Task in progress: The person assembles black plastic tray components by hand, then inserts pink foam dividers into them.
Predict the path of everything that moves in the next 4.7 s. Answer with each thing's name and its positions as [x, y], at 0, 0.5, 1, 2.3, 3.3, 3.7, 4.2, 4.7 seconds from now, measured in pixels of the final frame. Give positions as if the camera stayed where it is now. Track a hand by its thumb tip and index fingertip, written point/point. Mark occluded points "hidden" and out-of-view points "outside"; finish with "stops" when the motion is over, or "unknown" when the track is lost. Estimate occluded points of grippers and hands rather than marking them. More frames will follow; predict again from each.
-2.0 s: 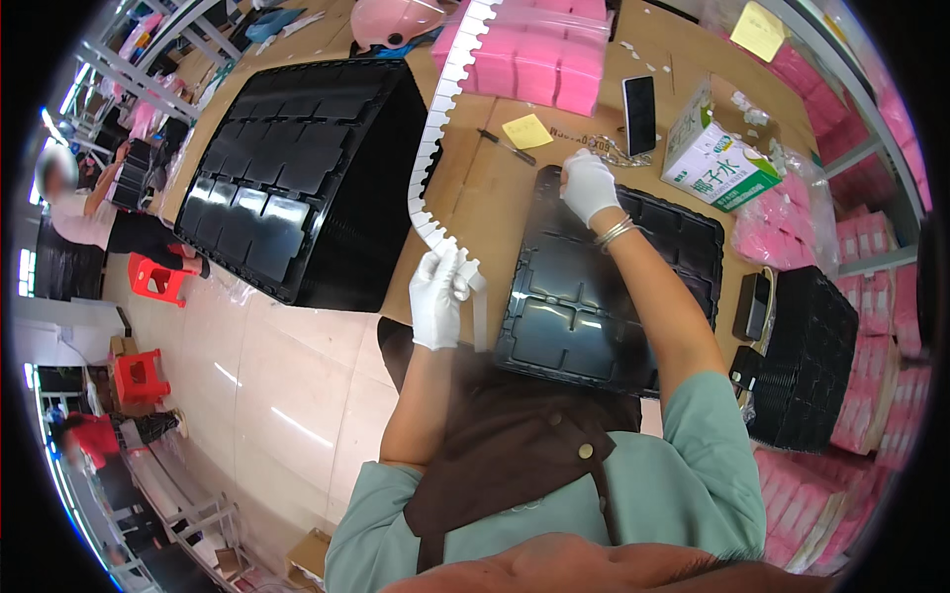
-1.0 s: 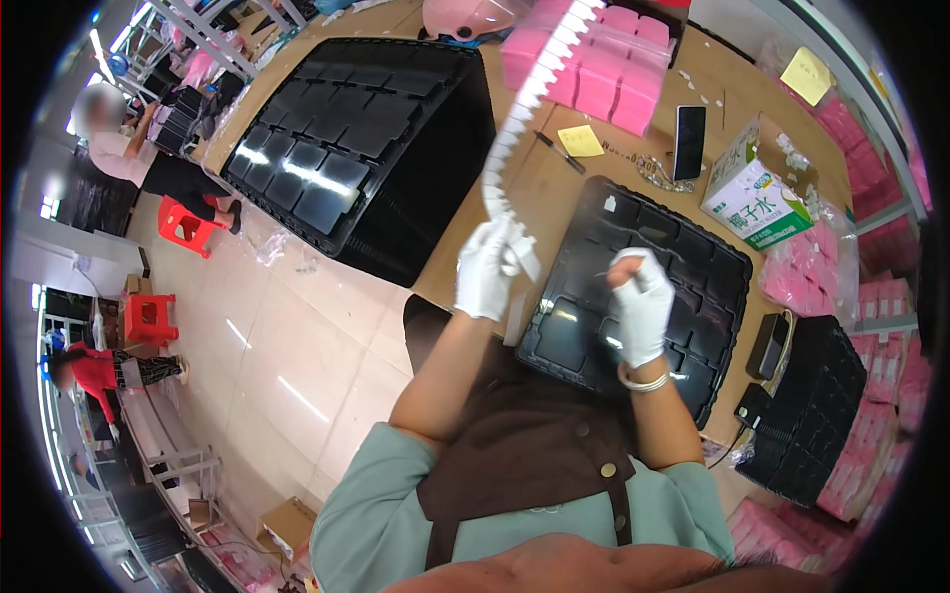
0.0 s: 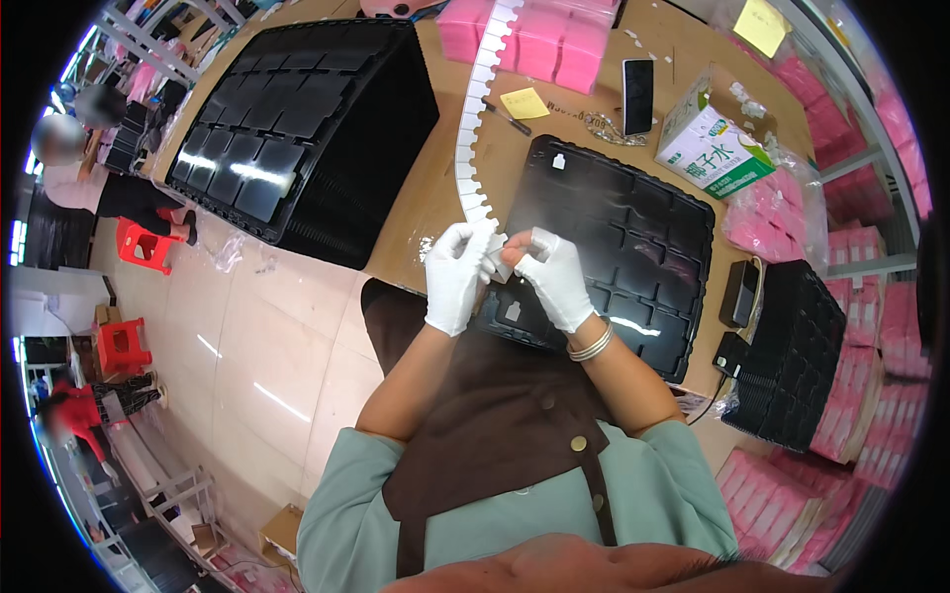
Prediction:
white adhesive tab strip: [469, 126] [459, 91] [490, 97] [477, 104] [462, 112] [510, 89] stops
left hand: [481, 227]/[491, 227] [477, 201]/[485, 202] [523, 220]/[522, 214] [494, 210]/[499, 208] [452, 215]/[452, 215] [424, 223]/[403, 198] [500, 256]/[503, 249] [505, 257]/[510, 251]
right hand: [505, 257]/[506, 251] [659, 227]/[661, 224] [651, 213]/[665, 197] [672, 354]/[673, 349] [696, 304]/[696, 301] [696, 219]/[694, 219] [704, 210]/[701, 212] [563, 159]/[563, 157]

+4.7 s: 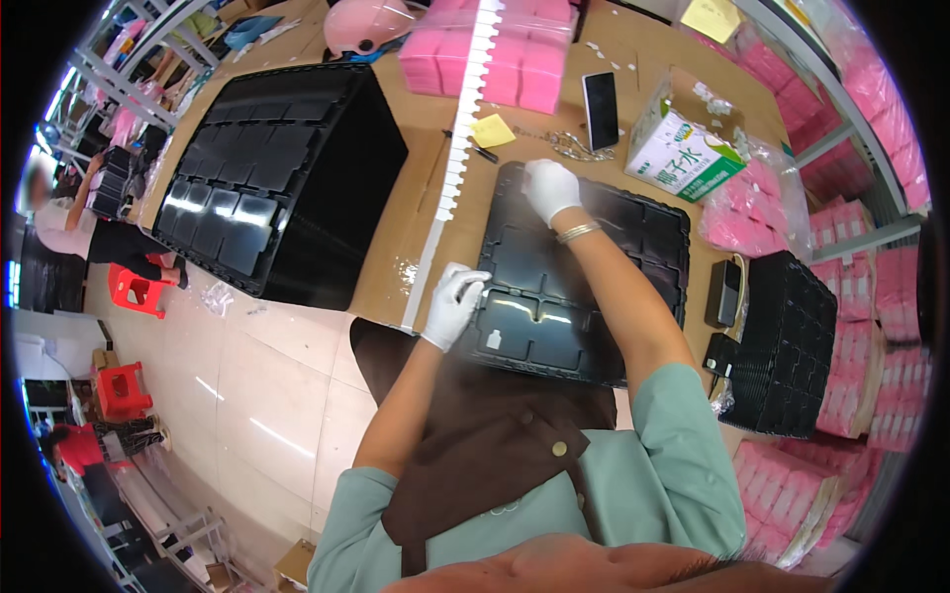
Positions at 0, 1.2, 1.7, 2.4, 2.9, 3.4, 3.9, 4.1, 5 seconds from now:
pink foam divider sheet: hidden hidden hidden [744, 207] [729, 196] [594, 241] [581, 235] [595, 234] [584, 271]
left hand: [482, 286]/[486, 279] [482, 283]/[486, 278] [473, 284]/[478, 279] [466, 286]/[471, 282] [552, 272]/[583, 283] [539, 255]/[552, 260] [529, 243]/[530, 242] [509, 218]/[519, 215] [492, 319]/[462, 269]
right hand: [531, 182]/[531, 180] [507, 339]/[501, 335] [676, 167]/[672, 164] [722, 221]/[720, 221] [727, 232]/[720, 230] [676, 261]/[685, 246] [633, 238]/[634, 230] [732, 257]/[733, 259] [662, 352]/[668, 347]

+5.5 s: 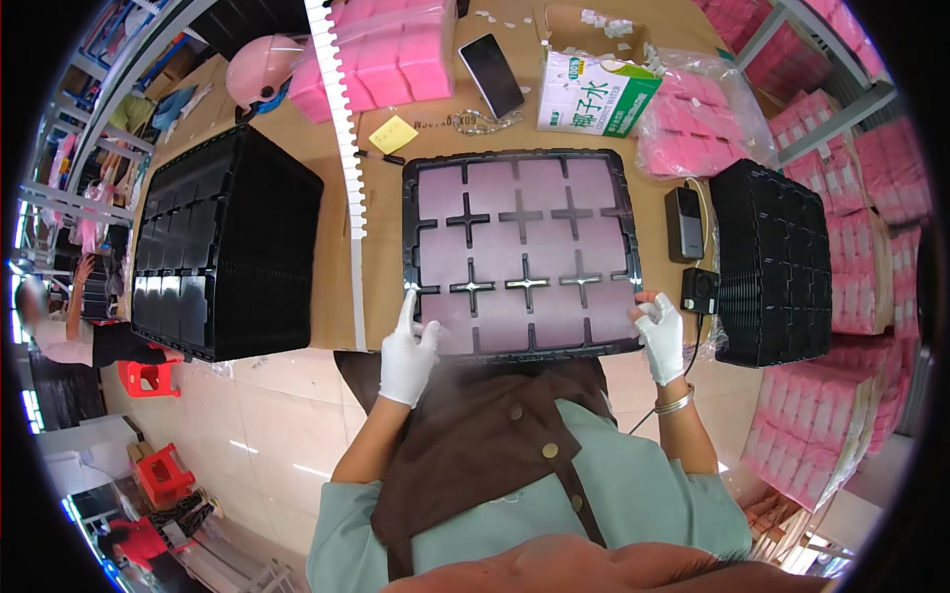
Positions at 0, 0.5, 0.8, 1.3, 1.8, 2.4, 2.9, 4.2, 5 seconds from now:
black plastic tray: [521, 254] [521, 254] [521, 254] [521, 254] [521, 254] [521, 254] [521, 257] [172, 240] [181, 253]
pink foam divider sheet: [521, 255] [523, 256] [523, 256] [523, 256] [523, 256] [523, 256] [522, 258] [171, 241] [181, 253]
left hand: [435, 327]/[411, 293] [508, 225]/[488, 184] [492, 231]/[472, 188] [475, 232]/[446, 205] [450, 316]/[452, 277] [444, 376]/[456, 352] [447, 346]/[402, 296] [193, 318]/[184, 294] [267, 267]/[264, 227]
right hand: [631, 311]/[637, 300] [568, 222]/[594, 180] [567, 207]/[593, 167] [577, 229]/[598, 191] [607, 294]/[604, 248] [615, 358]/[613, 333] [615, 326]/[644, 295] [521, 330]/[516, 317] [533, 327]/[528, 317]

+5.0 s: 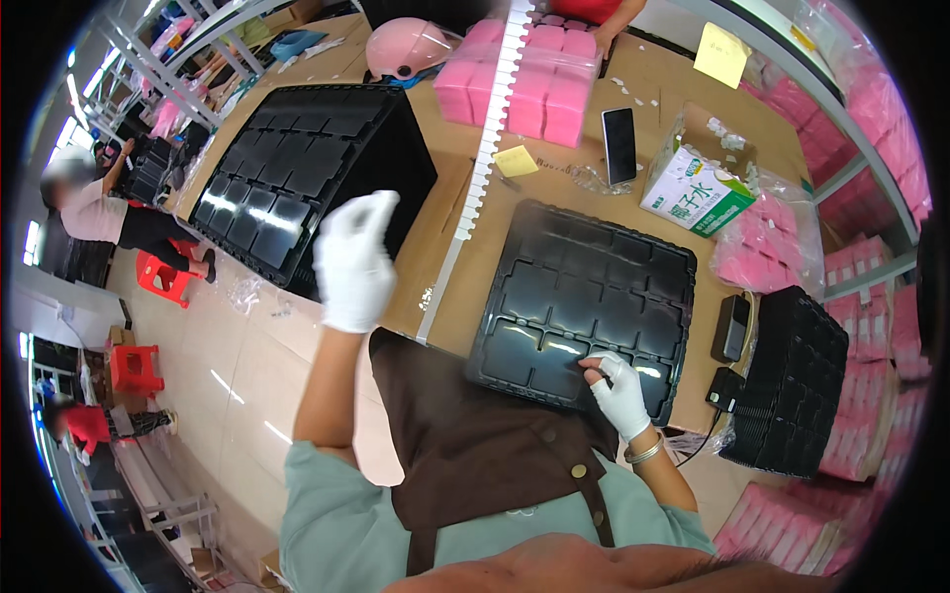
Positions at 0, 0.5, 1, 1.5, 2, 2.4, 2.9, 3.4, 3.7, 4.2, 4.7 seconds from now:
white adhesive tab strip: [488, 148] [477, 134] [296, 156] [252, 173] [517, 148] [451, 157] [453, 171] [456, 170] [450, 183] [440, 206] [427, 217]
small white adhesive tab: hidden hidden hidden hidden hidden hidden hidden hidden [458, 308] [491, 337] [494, 361]
left hand: [371, 233]/[388, 195] [430, 285]/[436, 300] [218, 442]/[224, 448] [182, 441]/[188, 441] [444, 256]/[459, 247] [447, 258]/[461, 244] [419, 276]/[429, 271] [423, 288]/[434, 287] [436, 292]/[446, 288] [416, 288]/[429, 287] [437, 308]/[448, 311]
right hand: [584, 375]/[582, 365] [700, 142]/[696, 137] outside outside [506, 289]/[500, 284] [483, 299]/[483, 293] [532, 251]/[534, 248] [541, 222]/[553, 193] [466, 310]/[468, 301] [500, 335]/[501, 329] [495, 337]/[498, 322]

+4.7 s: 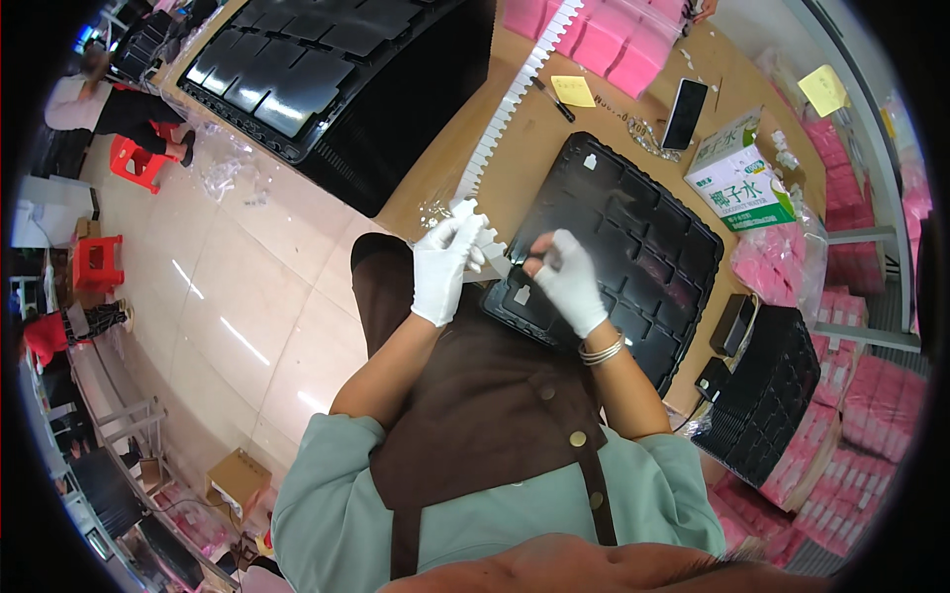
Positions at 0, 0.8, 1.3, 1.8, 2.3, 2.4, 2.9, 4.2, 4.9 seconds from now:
white adhesive tab strip: [502, 116] [552, 112] [558, 118] [552, 134] [568, 146] [571, 143] [571, 144] [558, 127] [537, 104]
left hand: [477, 222]/[486, 227] [487, 207]/[499, 209] [541, 238]/[546, 245] [535, 238]/[541, 241] [475, 213]/[487, 212] [476, 217]/[487, 217] [491, 226]/[499, 223] [474, 227]/[482, 229] [510, 243]/[519, 246]
right hand: [528, 268]/[534, 253] [706, 251]/[710, 247] [631, 247]/[643, 234] [551, 275]/[554, 268] [669, 348]/[674, 344] [659, 368]/[664, 364] [657, 374]/[661, 370] [705, 250]/[705, 249] [594, 165]/[593, 162]

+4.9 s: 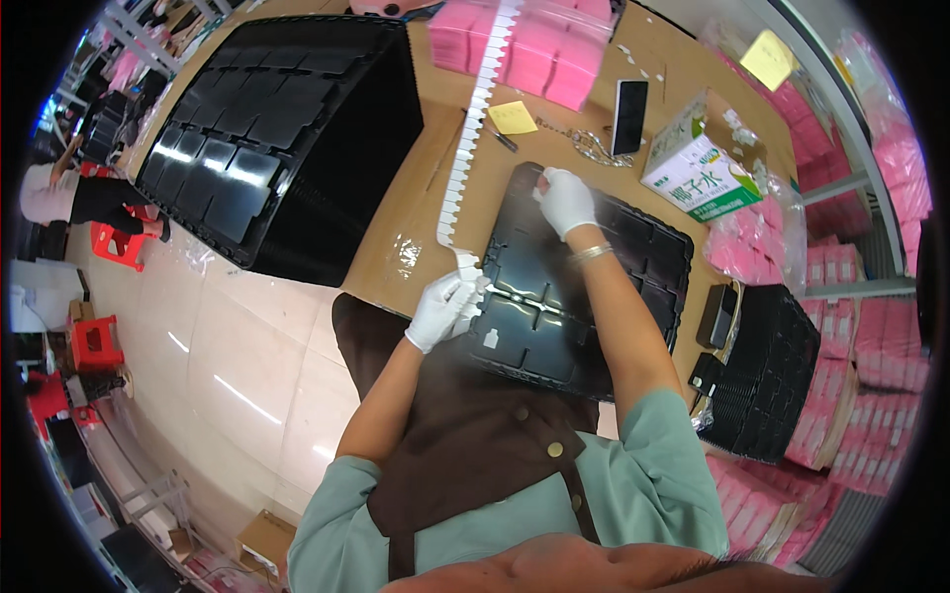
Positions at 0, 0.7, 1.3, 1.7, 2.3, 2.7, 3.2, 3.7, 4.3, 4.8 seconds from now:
white adhesive tab strip: [466, 148] [449, 173] [450, 180] [451, 179] [487, 111] [488, 130] stops
pink foam divider sheet: hidden hidden hidden hidden hidden [743, 237] [671, 271] [602, 272] [588, 287] [585, 287]
left hand: [472, 286]/[483, 286] [475, 286]/[484, 284] [476, 284]/[486, 277] [427, 302]/[433, 291] [431, 253]/[433, 232] [411, 290]/[389, 251] [598, 262]/[616, 287] [527, 243]/[530, 247] [503, 302]/[484, 259] [545, 279]/[532, 231]
right hand: [544, 187]/[543, 184] [545, 226]/[541, 229] [512, 332]/[502, 331] [698, 200]/[691, 199] [768, 191]/[773, 191] [748, 251]/[744, 251] [627, 320]/[629, 317] [660, 323]/[659, 316] [646, 348]/[640, 354] [681, 308]/[706, 294]

